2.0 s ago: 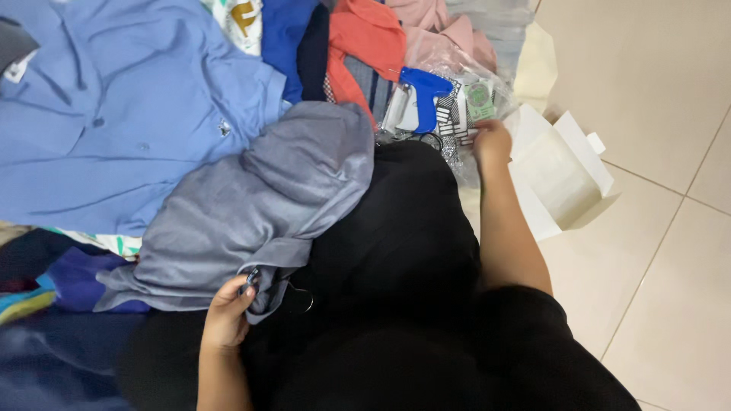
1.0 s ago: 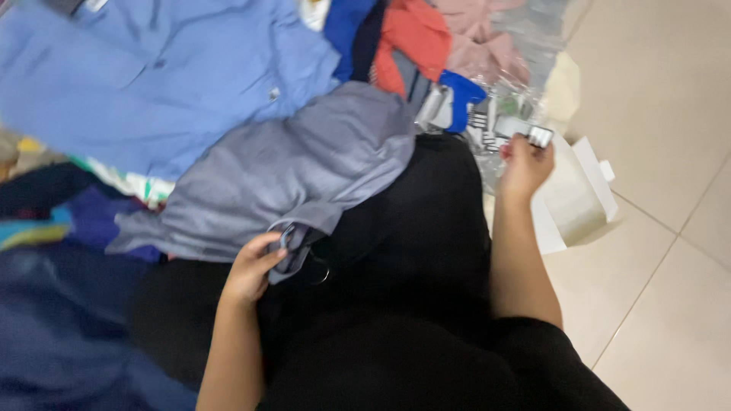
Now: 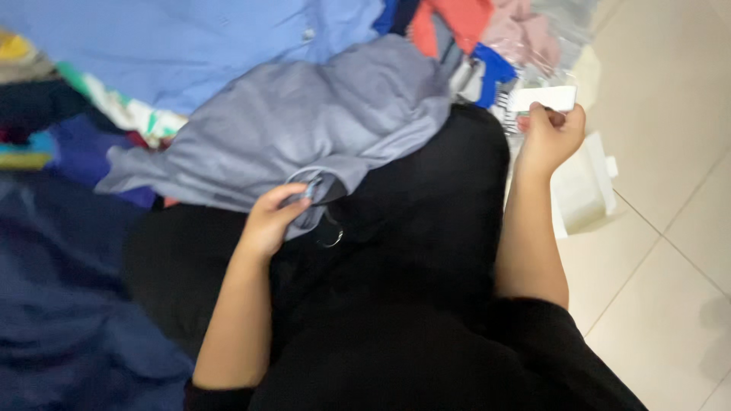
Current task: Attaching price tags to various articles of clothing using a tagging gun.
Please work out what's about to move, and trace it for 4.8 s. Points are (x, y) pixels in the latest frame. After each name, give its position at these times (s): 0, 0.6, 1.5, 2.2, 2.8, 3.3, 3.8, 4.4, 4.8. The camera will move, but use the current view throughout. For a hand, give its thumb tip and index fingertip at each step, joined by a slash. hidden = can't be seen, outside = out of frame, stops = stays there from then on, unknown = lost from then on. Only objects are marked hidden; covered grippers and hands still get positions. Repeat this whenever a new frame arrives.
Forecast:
grey polo shirt on hanger: (291, 126) (314, 132) (313, 131) (313, 134) (310, 138) (306, 142) (291, 164) (273, 156) (266, 135)
black-and-white striped price tag: hidden hidden hidden hidden hidden (580, 110) (554, 159) (355, 221) (342, 190)
left hand: (313, 210)/(309, 194) (301, 216)/(299, 200) (296, 215)/(295, 199) (305, 217)/(303, 203) (311, 218)/(309, 204) (311, 221)/(309, 206) (318, 225)/(322, 215) (339, 196)/(343, 180) (333, 195)/(336, 179)
right hand: (532, 115)/(548, 119) (536, 127)/(534, 114) (537, 83)/(545, 89) (548, 98)/(552, 101) (558, 122)/(570, 122) (580, 123)/(587, 129) (563, 150)/(578, 148) (351, 212)/(350, 207) (342, 179)/(342, 172)

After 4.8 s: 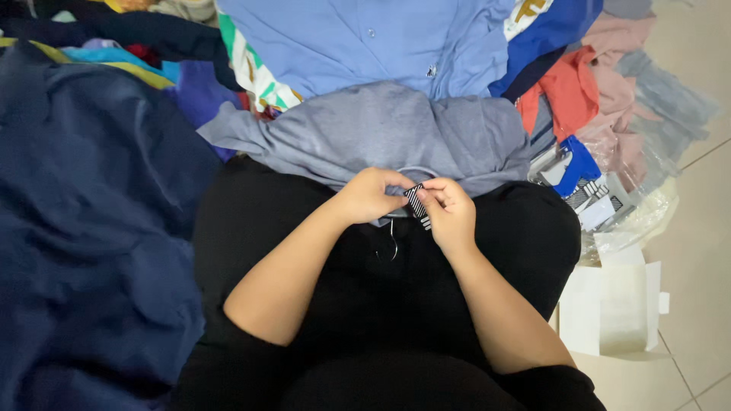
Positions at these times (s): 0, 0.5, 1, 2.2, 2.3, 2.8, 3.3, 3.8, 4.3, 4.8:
left hand: (411, 207)/(419, 194) (408, 199)/(418, 189) (404, 198)/(415, 188) (407, 204)/(410, 194) (405, 205)/(408, 196) (404, 211)/(406, 204) (408, 209)/(408, 197) (408, 209)/(409, 199) (402, 216)/(405, 195) (392, 223)/(402, 204)

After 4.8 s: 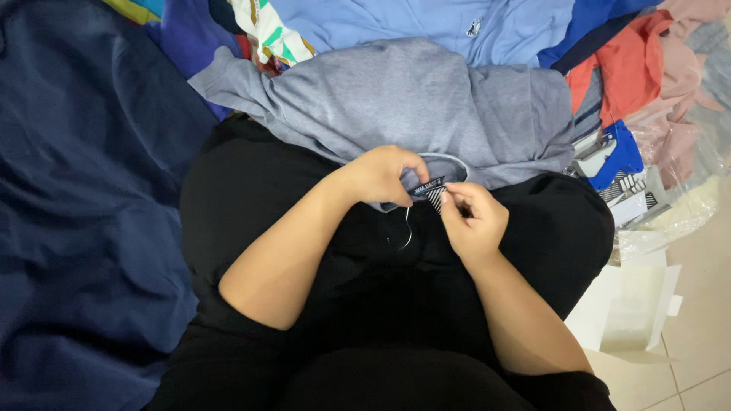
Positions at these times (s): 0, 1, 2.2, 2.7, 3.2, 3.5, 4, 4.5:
blue tagging gun: (619, 153) (619, 153) (693, 192) (468, 202) (469, 199) (460, 199) (468, 196) (456, 198)
black-and-white striped price tag: (436, 200) (434, 208) (424, 188) (419, 187) (419, 189) (422, 194) (422, 185) (412, 191)
left hand: (412, 212)/(425, 191) (425, 209)/(431, 192) (409, 179)/(415, 173) (414, 177)/(422, 166) (413, 178)/(424, 166) (419, 180)/(427, 170) (417, 166)/(428, 161) (415, 181)/(426, 167)
right hand: (449, 198)/(450, 191) (439, 199)/(442, 191) (631, 205)/(667, 188) (440, 227)/(460, 224) (447, 232)/(466, 213) (440, 229)/(462, 206) (442, 222)/(461, 202) (441, 220)/(448, 220)

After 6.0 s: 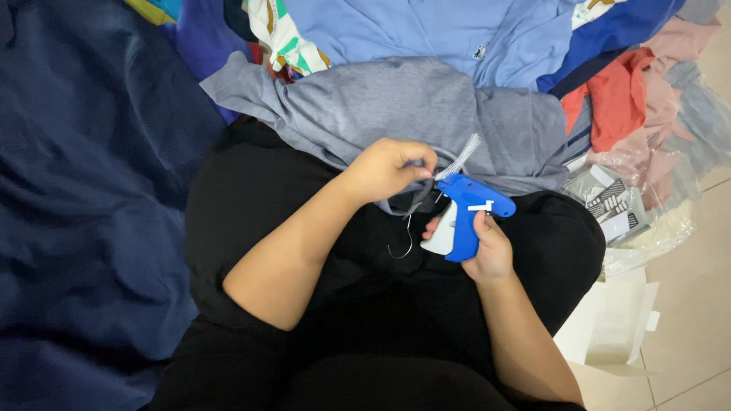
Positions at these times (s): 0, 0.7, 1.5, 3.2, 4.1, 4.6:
grey polo shirt on hanger: (396, 112) (399, 115) (402, 109) (69, 199) (6, 214) (42, 192)
light blue polo shirt on hanger: (428, 31) (428, 31) (428, 31) (428, 31) (428, 31) (413, 2)
blue tagging gun: (468, 208) (602, 200) stops
black-and-white striped price tag: (419, 199) (406, 187) hidden hidden hidden hidden
left hand: (431, 178)/(432, 177) (412, 173)/(424, 136) (409, 212)/(421, 192) outside (144, 248)/(142, 234) (359, 155)/(354, 135)
right hand: (485, 217)/(447, 216) (603, 217)/(607, 231) (487, 227)/(498, 196) (81, 407)/(52, 328) (482, 56)/(496, 44) outside

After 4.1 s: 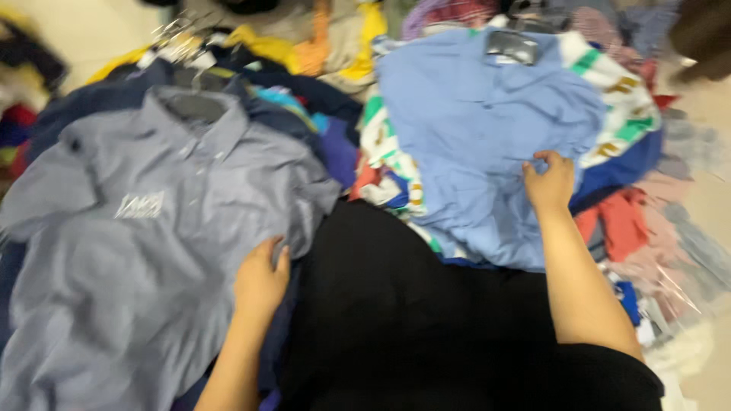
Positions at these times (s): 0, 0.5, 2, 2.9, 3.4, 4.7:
grey polo shirt on hanger: (160, 234) (186, 224) stops
light blue polo shirt on hanger: (485, 143) (484, 145) (485, 199) (490, 192) stops
left hand: (291, 258)/(288, 250) (451, 215)/(447, 202) (494, 238)/(485, 236) (501, 222)/(503, 216) (501, 224)/(505, 213) (499, 234)/(496, 236)
right hand: (527, 169)/(536, 163) (562, 107)/(579, 88) (541, 258)/(534, 246) (503, 242)/(505, 234) (503, 245)/(503, 236) (512, 235)/(515, 238)

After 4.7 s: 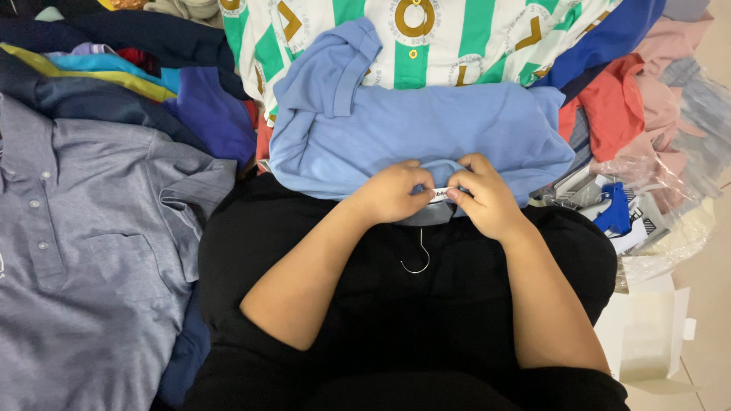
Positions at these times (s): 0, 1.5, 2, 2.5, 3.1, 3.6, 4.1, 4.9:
light blue polo shirt on hanger: (417, 131) (431, 137) (430, 136) (428, 134) (430, 134) (430, 133) (430, 132) (425, 135)
black-and-white striped price tag: hidden hidden hidden hidden (637, 233) (631, 229) (631, 232) (438, 218)
clear plastic bag of tags: (640, 215) (621, 221) (631, 220) (637, 217) (646, 214) stops
right hand: (450, 196)/(454, 198) (654, 260)/(668, 260) (618, 247)/(631, 256) (624, 235)/(648, 242) (648, 246)/(649, 248) (621, 235)/(631, 248) (632, 241)/(642, 243) (451, 217)/(451, 217)

